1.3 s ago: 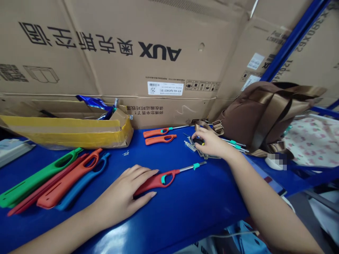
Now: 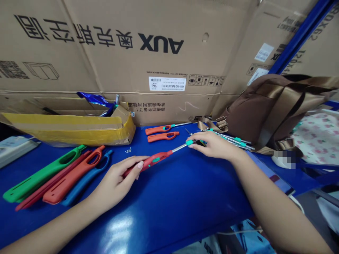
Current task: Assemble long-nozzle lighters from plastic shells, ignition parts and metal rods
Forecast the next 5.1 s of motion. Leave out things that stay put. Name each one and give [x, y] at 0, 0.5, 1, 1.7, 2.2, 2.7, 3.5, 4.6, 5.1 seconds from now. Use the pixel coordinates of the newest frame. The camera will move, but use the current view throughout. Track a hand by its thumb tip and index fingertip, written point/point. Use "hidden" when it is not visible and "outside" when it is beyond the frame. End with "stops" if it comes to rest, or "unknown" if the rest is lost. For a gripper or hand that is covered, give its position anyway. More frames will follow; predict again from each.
red long-nozzle lighter: [154, 160] [152, 166] [152, 170] [151, 172] [165, 155] [159, 162] [145, 138] [164, 128] [162, 126]
left hand: [144, 163]/[150, 159] [153, 172]/[152, 171] [153, 172]/[152, 187] [152, 178]/[153, 177] [145, 169]/[147, 157] [142, 173]/[144, 160] [142, 147]/[144, 144] [157, 132]/[158, 127] [156, 128]/[157, 126]
right hand: [190, 147]/[186, 145] [183, 157]/[180, 156] [175, 164]/[174, 167] [175, 165]/[172, 166] [184, 150]/[182, 147] [181, 155]/[177, 152] [180, 140]/[174, 130] [169, 151]/[169, 142] [171, 150]/[171, 145]

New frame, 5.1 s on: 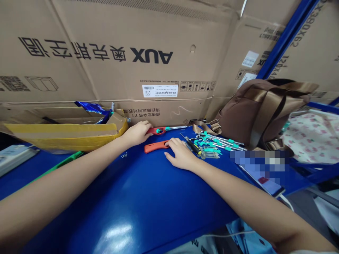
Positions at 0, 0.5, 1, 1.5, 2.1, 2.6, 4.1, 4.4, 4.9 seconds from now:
orange lighter shell half (cover): [159, 146] [160, 145] [160, 146] [160, 152] [157, 171] [149, 168] [150, 169] [150, 169] [148, 166]
orange lighter shell half (base): [159, 147] [160, 147] [160, 147] [160, 153] [157, 175] [154, 191] [151, 183] [151, 183] [150, 179]
left hand: [152, 133]/[152, 131] [155, 133]/[155, 128] [155, 132]/[155, 129] [154, 133]/[156, 129] [151, 181]/[154, 164] [142, 173]/[147, 163] [143, 180]/[148, 180] [146, 183]/[151, 178] [148, 193]/[157, 173]
right hand: [166, 154]/[165, 149] [166, 154]/[165, 149] [166, 154]/[165, 149] [167, 155]/[168, 155] [168, 164]/[170, 166] [165, 178]/[168, 181] [198, 138]/[198, 138] [183, 153]/[183, 154] [209, 139]/[206, 139]

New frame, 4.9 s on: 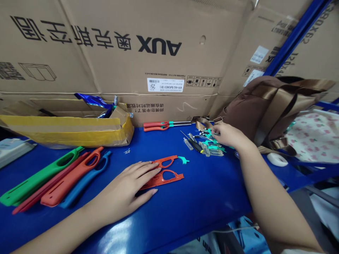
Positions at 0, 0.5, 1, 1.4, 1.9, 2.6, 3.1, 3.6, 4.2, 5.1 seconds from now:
orange lighter shell half (cover): [160, 163] [160, 163] [160, 163] [160, 163] [160, 163] [160, 163] [160, 163] [160, 163] [160, 163] [141, 162]
small clear plastic fuel tank: [188, 144] [188, 144] [188, 144] [188, 143] [180, 150] stops
metal nozzle rod with igniter wires: hidden hidden hidden hidden hidden [221, 137] [219, 133] [204, 129] [184, 161] [178, 157]
left hand: [154, 191]/[163, 170] [152, 185]/[160, 171] [152, 185]/[159, 173] [152, 185]/[159, 173] [151, 184]/[158, 173] [152, 184]/[157, 173] [151, 185]/[156, 172] [152, 184]/[157, 170] [151, 177]/[155, 168] [147, 171]/[150, 152]
right hand: [214, 137]/[211, 136] [224, 143]/[217, 140] [194, 141]/[194, 141] [186, 143]/[189, 144] [191, 141]/[192, 142] [222, 143]/[218, 142] [219, 138]/[218, 136] [201, 132]/[201, 130] [184, 161]/[186, 162] [172, 160]/[175, 161]

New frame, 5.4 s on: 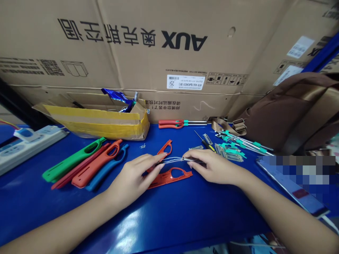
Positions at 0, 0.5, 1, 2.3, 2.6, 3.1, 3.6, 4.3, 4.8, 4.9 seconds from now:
orange lighter shell half (base): [168, 177] [170, 176] [169, 177] [169, 177] [170, 176] [171, 169] [170, 170] [170, 170] [174, 174] [173, 174]
metal nozzle rod with igniter wires: [193, 159] [199, 166] [201, 158] [197, 169] [200, 170] [198, 167] [198, 167] [197, 168] [201, 174] [201, 174]
left hand: [162, 167]/[168, 156] [169, 176]/[173, 166] [164, 185]/[170, 173] [166, 170]/[169, 169] [166, 176]/[171, 176] [164, 176]/[171, 169] [165, 175]/[171, 168] [165, 175]/[171, 169] [168, 179]/[175, 173] [167, 179]/[174, 173]
right hand: [189, 164]/[183, 164] [192, 169]/[192, 170] [196, 159]/[196, 163] [190, 171]/[188, 174] [192, 175]/[192, 177] [189, 170]/[187, 171] [190, 169]/[187, 171] [188, 170]/[188, 172] [191, 174]/[195, 175] [191, 173]/[193, 173]

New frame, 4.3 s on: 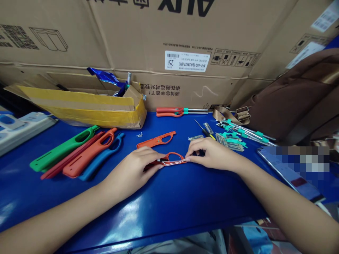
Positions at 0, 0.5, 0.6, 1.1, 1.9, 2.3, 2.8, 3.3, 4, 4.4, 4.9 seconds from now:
orange lighter shell half (base): [168, 159] [171, 164] [171, 164] [167, 164] [168, 165] [169, 167] [169, 168] [169, 169] [173, 166] [173, 166] [170, 169]
teal plastic trigger: [199, 141] [199, 141] [199, 141] [199, 141] [199, 141] [199, 141] [199, 141] [199, 141] [201, 141] [196, 142] [179, 164]
metal nozzle rod with igniter wires: [197, 158] [200, 164] [200, 164] [194, 164] [193, 165] [195, 166] [196, 167] [198, 167] [209, 164] stops
left hand: [162, 165]/[169, 159] [165, 168]/[173, 162] [165, 169]/[172, 162] [163, 168]/[166, 165] [162, 166]/[166, 168] [166, 165]/[171, 165] [168, 166]/[171, 164] [166, 172]/[171, 160] [167, 172]/[174, 161] [172, 170]/[176, 158] [170, 166]/[177, 163]
right hand: [187, 160]/[187, 161] [189, 163]/[194, 164] [190, 163]/[192, 162] [186, 166]/[184, 166] [183, 171]/[183, 169] [178, 159]/[172, 161] [174, 164]/[171, 163] [180, 165]/[171, 165] [201, 141]/[202, 140] [193, 145]/[194, 145] [174, 162]/[173, 153]

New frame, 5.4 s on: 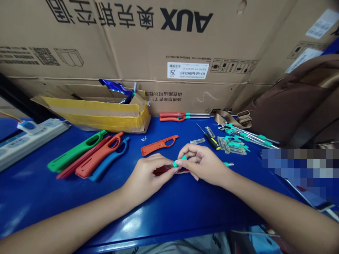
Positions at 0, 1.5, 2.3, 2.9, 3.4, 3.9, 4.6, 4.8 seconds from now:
metal nozzle rod with igniter wires: [211, 166] [200, 167] stops
left hand: [175, 168]/[177, 169] [168, 173]/[175, 167] [168, 177]/[174, 169] [169, 175]/[179, 163] [168, 177]/[178, 169] [169, 175]/[178, 169] [167, 177]/[179, 172] [166, 178]/[177, 174]
right hand: [174, 163]/[180, 161] [189, 167]/[190, 171] [185, 169]/[186, 174] [186, 169]/[187, 173] [183, 169]/[184, 171] [183, 173]/[182, 173] [186, 172]/[188, 170] [184, 171]/[188, 169]

